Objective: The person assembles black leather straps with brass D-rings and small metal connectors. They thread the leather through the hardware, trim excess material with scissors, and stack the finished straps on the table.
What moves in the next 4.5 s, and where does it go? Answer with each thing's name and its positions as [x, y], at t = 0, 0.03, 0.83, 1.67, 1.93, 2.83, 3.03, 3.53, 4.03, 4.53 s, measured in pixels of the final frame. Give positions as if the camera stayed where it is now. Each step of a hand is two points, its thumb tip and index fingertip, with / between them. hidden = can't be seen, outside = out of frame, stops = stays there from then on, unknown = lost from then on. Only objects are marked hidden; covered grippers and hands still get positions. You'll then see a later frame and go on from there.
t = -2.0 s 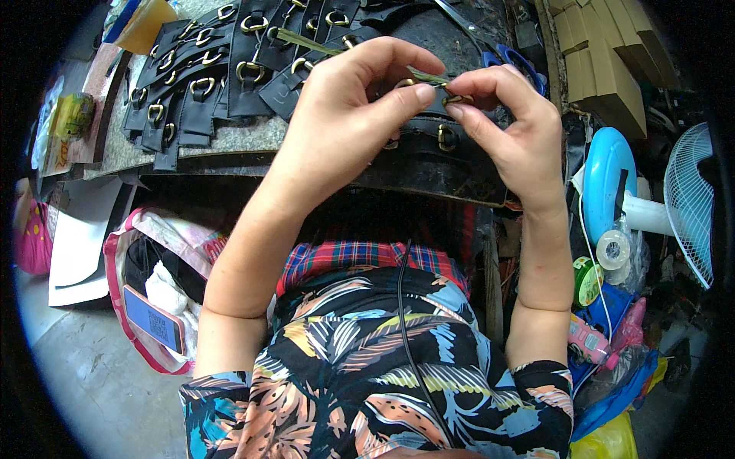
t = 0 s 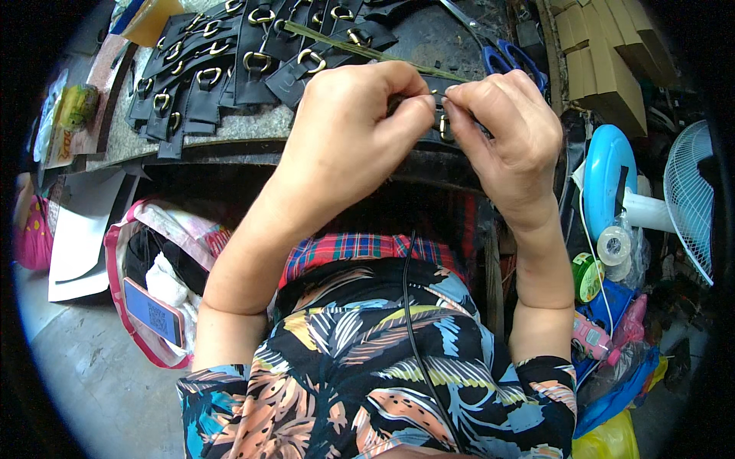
black leather strap with brass horsebit: [440, 96] [439, 96] [432, 89] [425, 93] [426, 92] [425, 88] [426, 88] [426, 88] [481, 99] [475, 90]
left hand: [423, 99]/[414, 99] [421, 102]/[413, 105] [399, 88]/[402, 74] [355, 100]/[362, 82] [358, 108]/[366, 83] [380, 115]/[391, 94] [381, 115]/[392, 93] [389, 113]/[401, 89] [464, 101]/[476, 83] [461, 83]/[457, 88]
right hand: [451, 112]/[454, 97] [452, 113]/[452, 98] [471, 106]/[458, 89] [477, 103]/[479, 95] [471, 103]/[472, 96] [508, 108]/[510, 99] [506, 107]/[508, 100] [499, 107]/[500, 97] [485, 104]/[496, 96] [485, 85]/[490, 80]

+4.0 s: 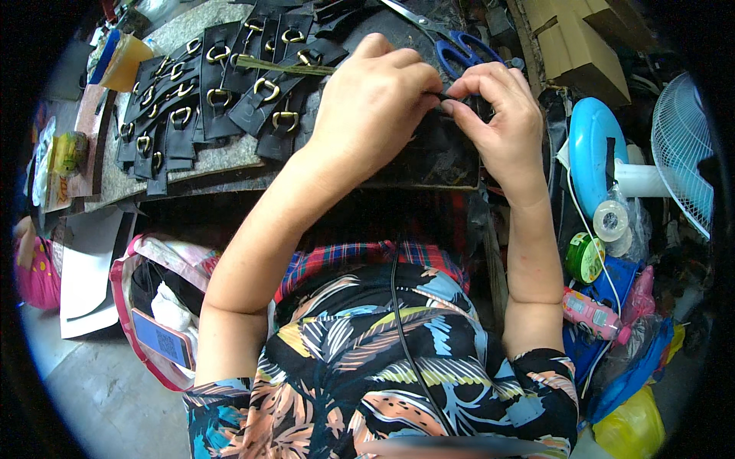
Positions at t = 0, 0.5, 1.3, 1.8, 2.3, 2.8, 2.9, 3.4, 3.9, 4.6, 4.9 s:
black leather strap with brass horsebit: [441, 99] [431, 91] [436, 94] [405, 86] [357, 98] [357, 102] [360, 100] [363, 87] [373, 89] [385, 82] [378, 95]
left hand: [424, 103]/[432, 84] [416, 87]/[414, 92] [423, 93]/[420, 93] [400, 93]/[411, 39] [325, 101]/[320, 88] [330, 95]/[329, 78] [339, 97]/[343, 73] [359, 92]/[356, 65] [359, 102]/[354, 74] [354, 81]/[360, 45] [355, 89]/[362, 84]
right hand: [447, 103]/[456, 93] [441, 84]/[446, 78] [439, 82]/[436, 75] [458, 75]/[457, 75] [392, 100]/[390, 86] [371, 102]/[367, 85] [371, 101]/[371, 86] [372, 101]/[379, 93] [372, 102]/[377, 84] [376, 79]/[385, 87] [381, 74]/[380, 87]

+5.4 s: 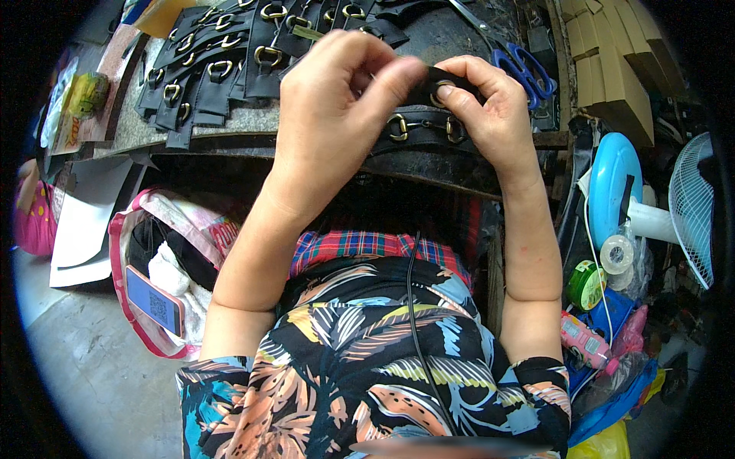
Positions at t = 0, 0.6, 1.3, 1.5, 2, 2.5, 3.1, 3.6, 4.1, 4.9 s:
black leather strap with brass horsebit: [434, 86] [432, 86] [475, 104] [478, 104] [480, 108] [484, 55] [454, 54] [453, 60] [456, 67] [466, 75]
left hand: [400, 66]/[394, 61] [417, 86]/[419, 55] [449, 96]/[457, 84] [465, 98]/[482, 76] [461, 99]/[470, 80] [485, 41]/[481, 23] [449, 45]/[446, 38] [445, 56]/[444, 50] [436, 73]/[429, 60] [449, 52]/[461, 53]
right hand: [432, 89]/[430, 72] [434, 91]/[430, 79] [490, 111]/[497, 94] [493, 113]/[500, 103] [487, 121]/[496, 112] [484, 44]/[491, 31] [454, 68]/[466, 67] [449, 67]/[451, 67] [438, 72]/[446, 70] [464, 59]/[459, 79]

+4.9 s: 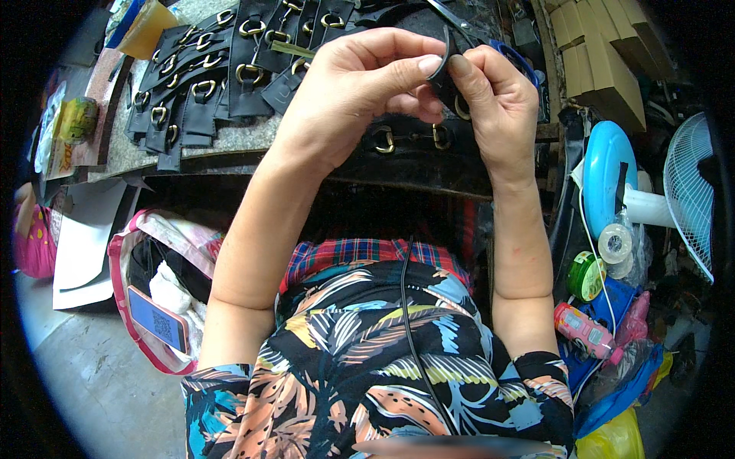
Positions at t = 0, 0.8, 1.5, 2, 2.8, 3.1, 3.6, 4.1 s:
black leather strap with brass horsebit: [448, 78] [457, 85] [439, 101] [438, 101] [420, 103] [410, 105] [408, 100] [406, 98]
left hand: [428, 57]/[442, 56] [435, 77]/[449, 59] [423, 105]/[426, 94] [430, 105]/[436, 83] [406, 100]/[427, 75] [355, 109]/[363, 98] [360, 105]/[357, 96] [357, 115]/[351, 105]
right hand: [444, 63]/[441, 82] [536, 84]/[551, 54] [460, 109]/[457, 98] [480, 99]/[473, 87] [490, 101]/[492, 87] [469, 115]/[463, 102] [452, 103]/[457, 95] [450, 104]/[454, 90]

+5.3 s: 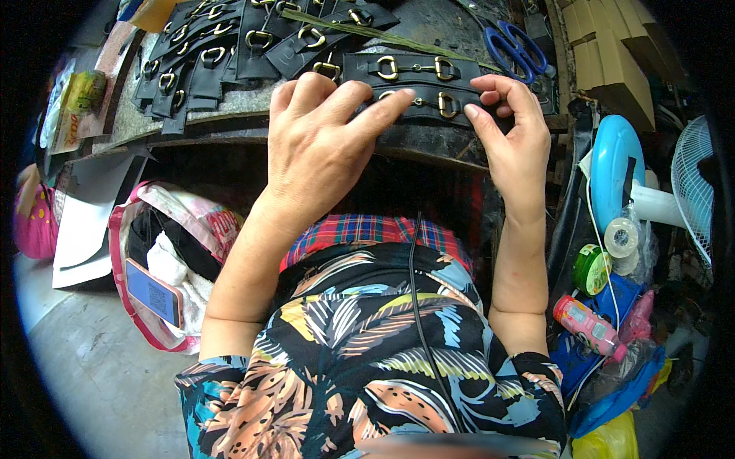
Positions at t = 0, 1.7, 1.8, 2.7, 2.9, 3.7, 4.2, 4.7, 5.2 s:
black leather strap with brass horsebit: [418, 103] [420, 107] [420, 107] [426, 110] [427, 109] [425, 101] [418, 97] [421, 97] [461, 131]
left hand: [367, 126]/[401, 101] [353, 123]/[348, 85] [352, 122]/[348, 87] [362, 105]/[369, 81] [353, 120]/[363, 94] [413, 114]/[418, 109] [409, 128]/[414, 108] [413, 138]/[415, 114] [407, 173]/[426, 149]
right hand: [467, 109]/[473, 87] [468, 114]/[478, 92] [468, 115]/[478, 92] [478, 112]/[487, 89] [485, 127]/[492, 108] [421, 140]/[433, 114] [426, 141]/[429, 110] [435, 152]/[422, 115] [479, 138]/[463, 109]

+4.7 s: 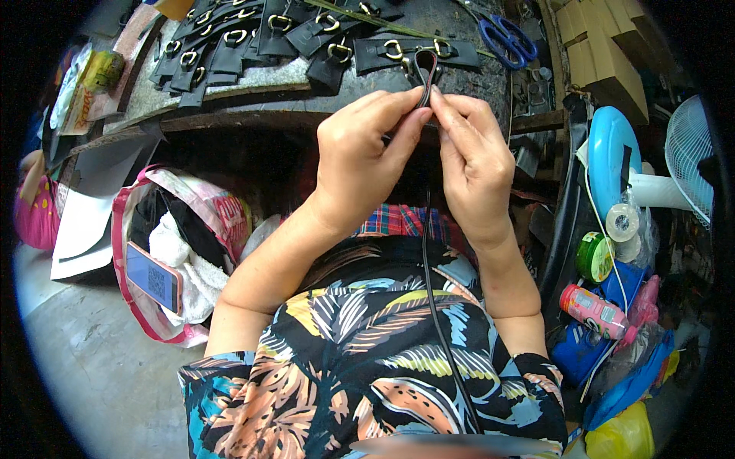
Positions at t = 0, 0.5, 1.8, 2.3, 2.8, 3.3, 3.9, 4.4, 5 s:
black leather strap with brass horsebit: [426, 76] [463, 103] [435, 101] stops
left hand: [420, 112]/[421, 90] [415, 142]/[432, 115] [392, 117]/[406, 98] [390, 129]/[414, 98] [388, 127]/[412, 99] [409, 112]/[413, 89] [408, 106]/[411, 88] [407, 106]/[410, 87] [410, 103]/[415, 72]
right hand: [440, 127]/[428, 91] [479, 109]/[463, 86] [465, 112]/[452, 92] [472, 110]/[466, 90] [474, 119]/[467, 102] [478, 106]/[470, 86] [445, 64]/[417, 52] [481, 111]/[460, 101] [486, 60]/[468, 42]

